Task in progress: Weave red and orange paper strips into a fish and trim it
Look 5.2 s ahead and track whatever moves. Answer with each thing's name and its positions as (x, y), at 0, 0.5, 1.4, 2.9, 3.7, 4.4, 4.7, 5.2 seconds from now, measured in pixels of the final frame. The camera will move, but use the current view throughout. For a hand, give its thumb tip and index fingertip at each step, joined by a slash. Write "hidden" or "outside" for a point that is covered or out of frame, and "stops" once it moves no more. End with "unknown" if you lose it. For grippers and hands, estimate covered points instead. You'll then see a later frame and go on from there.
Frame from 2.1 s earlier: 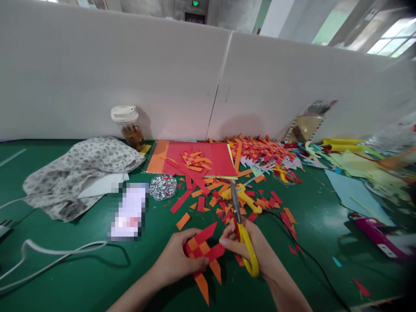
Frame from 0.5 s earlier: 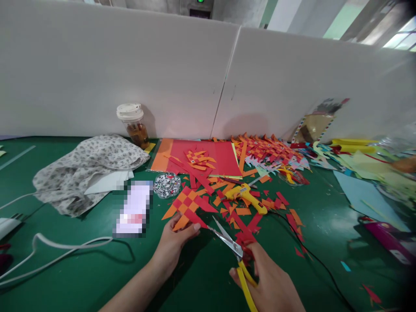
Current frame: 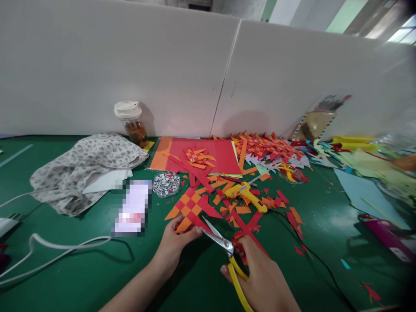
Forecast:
red and orange woven paper fish: (190, 205) (191, 205) (193, 206) (194, 212) (191, 215) (191, 212) (192, 210) (195, 210)
left hand: (204, 229)/(196, 214) (205, 231)/(198, 214) (205, 230)/(197, 215) (207, 231)/(199, 222) (206, 230)/(199, 220) (206, 231)/(198, 221) (205, 231)/(197, 220) (205, 229)/(200, 222)
right hand: (228, 263)/(238, 255) (229, 265)/(236, 254) (230, 268)/(241, 265) (225, 266)/(232, 252) (225, 266)/(231, 251) (224, 267)/(232, 255) (225, 269)/(232, 257) (226, 268)/(237, 261)

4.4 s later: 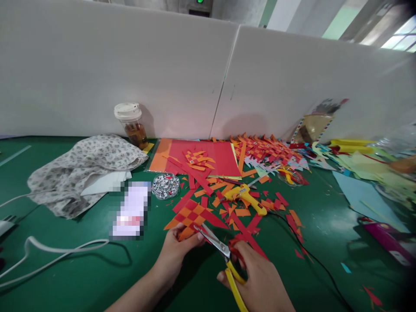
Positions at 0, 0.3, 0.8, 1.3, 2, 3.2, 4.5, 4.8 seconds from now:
red and orange woven paper fish: (190, 214) (191, 212) (194, 212) (194, 214) (194, 214) (199, 219) (215, 277) (221, 260)
scissors with yellow and red handles: (226, 250) (227, 251) (229, 251) (226, 251) (230, 249) (239, 228) stops
left hand: (205, 234)/(197, 223) (204, 233)/(196, 223) (204, 232)/(199, 224) (203, 232)/(199, 227) (202, 229)/(198, 227) (204, 231)/(204, 227) (215, 259)/(217, 259) (212, 254)/(214, 254)
right hand: (224, 271)/(232, 258) (224, 273)/(231, 260) (225, 271)/(236, 264) (223, 272)/(233, 264) (225, 268)/(239, 259) (207, 228)/(207, 229) (226, 259)/(221, 272) (224, 240)/(218, 243)

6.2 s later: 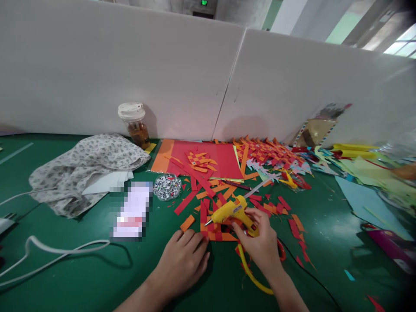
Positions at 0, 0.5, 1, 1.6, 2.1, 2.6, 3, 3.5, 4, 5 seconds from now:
yellow hot glue gun: (235, 211) (233, 216) (234, 217) (234, 216) (235, 217) (238, 211) (247, 196) stops
left hand: (207, 252)/(209, 240) (203, 249)/(201, 244) (203, 249)/(200, 245) (202, 250)/(201, 245) (202, 249)/(200, 246) (202, 249)/(201, 246) (202, 250)/(200, 248) (202, 250)/(202, 245) (202, 250)/(201, 246) (203, 245)/(199, 242)
right hand: (236, 222)/(246, 212) (239, 227)/(245, 226) (241, 228)/(246, 233) (242, 228)/(248, 237) (242, 230)/(247, 241) (240, 223)/(254, 232) (245, 198)/(250, 197) (168, 189)/(169, 189) (166, 181)/(166, 184) (217, 230)/(217, 230)

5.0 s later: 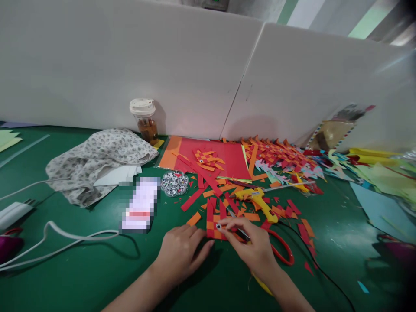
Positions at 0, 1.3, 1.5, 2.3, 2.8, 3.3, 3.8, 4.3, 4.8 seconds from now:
small googly eye: (218, 226) (214, 233) (211, 233) hidden hidden hidden hidden hidden hidden
left hand: (210, 244)/(205, 240) (179, 189)/(180, 187) (184, 197)/(184, 196) (205, 255)/(212, 235) (204, 252)/(212, 235) stops
right hand: (225, 229)/(225, 230) (221, 233)/(215, 237) (218, 234)/(212, 237) (226, 239)/(222, 240) (227, 239)/(223, 242) stops

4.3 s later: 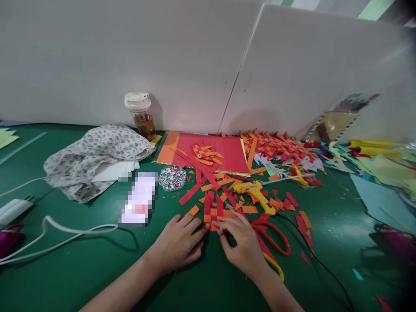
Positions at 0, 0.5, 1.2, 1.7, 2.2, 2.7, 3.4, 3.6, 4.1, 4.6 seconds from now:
left hand: (202, 242)/(210, 228) (202, 242)/(210, 228) (203, 244)/(211, 228) (195, 233)/(205, 220) (193, 233)/(206, 219) (196, 236)/(205, 224) (198, 235)/(205, 226) (198, 234)/(206, 227) (197, 231)/(206, 226) (194, 224)/(205, 221)
right hand: (224, 232)/(220, 236) (224, 232)/(220, 236) (229, 218)/(230, 214) (231, 219)/(236, 220) (233, 218)/(242, 217) (229, 220)/(236, 218) (214, 231)/(206, 228) stops

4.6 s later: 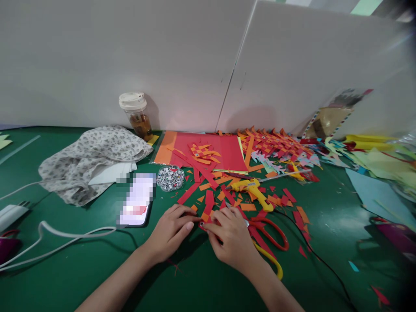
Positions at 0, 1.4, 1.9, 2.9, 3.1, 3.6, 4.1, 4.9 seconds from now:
red and orange woven paper fish: (209, 218) (212, 221) (212, 222) (211, 225) (212, 224) (219, 214) (212, 212) (216, 229)
small googly eye: (202, 224) hidden hidden (202, 226) (202, 224) (207, 208) (203, 203) (208, 214)
left hand: (193, 224)/(203, 220) (202, 241)/(205, 228) (198, 235)/(206, 226) (196, 231)/(205, 228) (193, 227)/(203, 223) (214, 227)/(213, 221) (210, 215)/(209, 218) (216, 227)/(216, 229)
right hand: (210, 229)/(205, 229) (224, 246)/(207, 235) (226, 244)/(212, 234) (215, 219)/(228, 224) (218, 219)/(232, 229) (228, 219)/(231, 233) (235, 222)/(242, 215) (221, 219)/(215, 218)

